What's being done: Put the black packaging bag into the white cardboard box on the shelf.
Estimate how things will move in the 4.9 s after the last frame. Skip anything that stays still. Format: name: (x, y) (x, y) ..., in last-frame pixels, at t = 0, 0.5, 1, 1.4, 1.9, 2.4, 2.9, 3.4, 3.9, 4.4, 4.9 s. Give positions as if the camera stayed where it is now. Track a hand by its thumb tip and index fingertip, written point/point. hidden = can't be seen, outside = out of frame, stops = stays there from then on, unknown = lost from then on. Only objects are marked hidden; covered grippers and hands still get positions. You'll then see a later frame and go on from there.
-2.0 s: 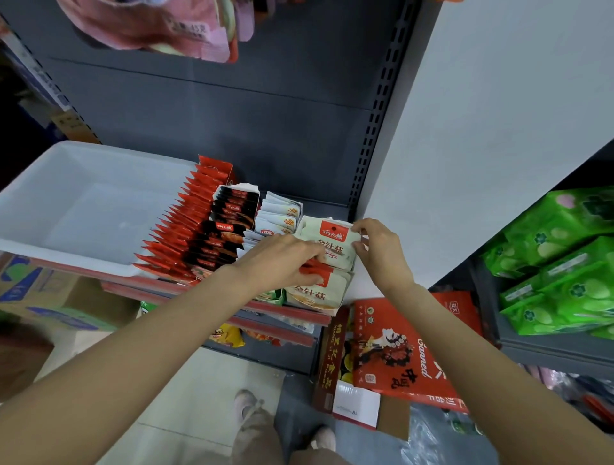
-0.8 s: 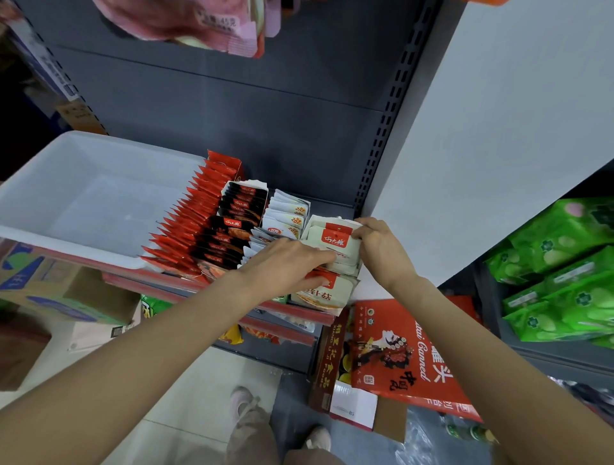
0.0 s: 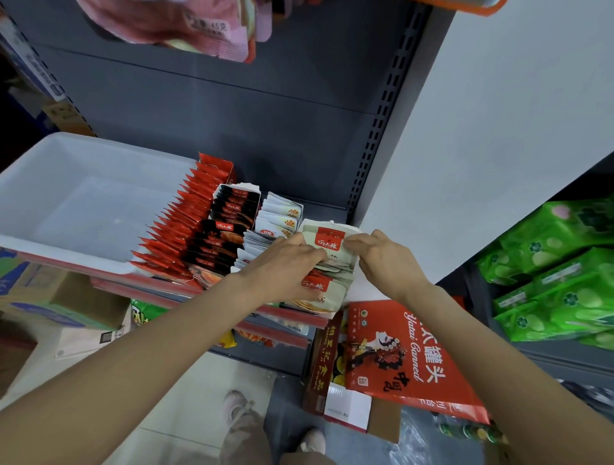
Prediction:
right hand: (363, 252)/(343, 234) (354, 260)/(337, 250) (363, 258)/(331, 251) (361, 257)/(342, 235) (359, 265)/(332, 248) (342, 252)/(335, 248) (347, 242)/(340, 247) (356, 261)/(350, 240) (353, 240)/(351, 244) (341, 243)/(334, 223) (338, 240)/(333, 229)

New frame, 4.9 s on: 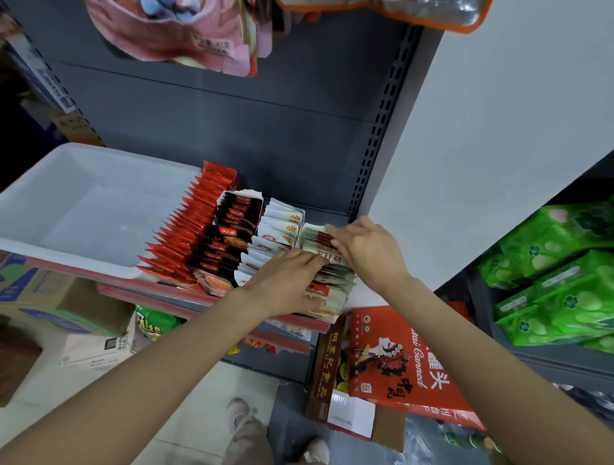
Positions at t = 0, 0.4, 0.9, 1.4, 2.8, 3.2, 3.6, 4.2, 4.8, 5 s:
left hand: (327, 297)/(331, 253) (322, 292)/(333, 259) (319, 294)/(330, 268) (321, 286)/(335, 252) (298, 291)/(304, 246) (298, 287)/(309, 240) (297, 290)/(313, 242) (322, 293)/(341, 243) (317, 301)/(354, 245) (317, 294)/(352, 242)
right hand: (338, 244)/(333, 234) (338, 265)/(338, 253) (345, 255)/(345, 254) (353, 258)/(344, 249) (356, 279)/(346, 276) (363, 285)/(353, 281) (346, 289)/(344, 297) (345, 299)/(343, 292) (330, 317)/(343, 245) (327, 317)/(342, 249)

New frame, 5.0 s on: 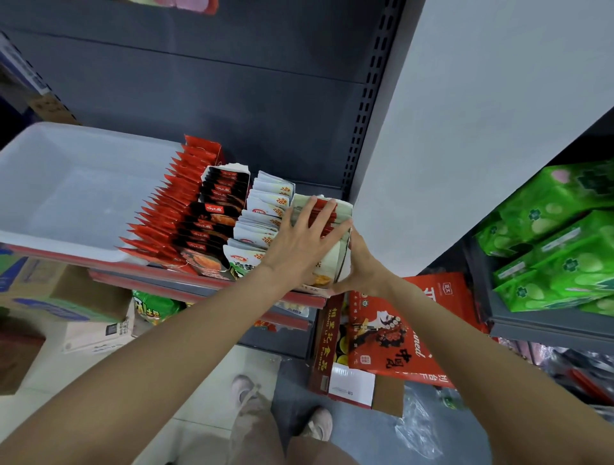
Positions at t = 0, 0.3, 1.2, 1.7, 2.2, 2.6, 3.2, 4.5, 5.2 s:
cream snack packets with red label: (321, 219) (319, 218) (319, 217) (316, 217) (318, 216) (318, 215) (322, 218) (320, 218) (300, 213)
left hand: (310, 269)/(345, 214) (319, 273)/(346, 216) (310, 273)/(333, 256) (311, 273)/(333, 249) (326, 284)/(336, 245) (329, 291)/(333, 245) (320, 280)/(339, 210) (307, 204)/(304, 172) (275, 209)/(280, 181)
right hand: (322, 292)/(335, 222) (324, 290)/(337, 222) (321, 291)/(335, 224) (324, 290)/(334, 227) (323, 292)/(337, 226) (323, 292)/(335, 228) (320, 298)/(350, 229) (321, 245)/(340, 202) (292, 219)/(311, 192)

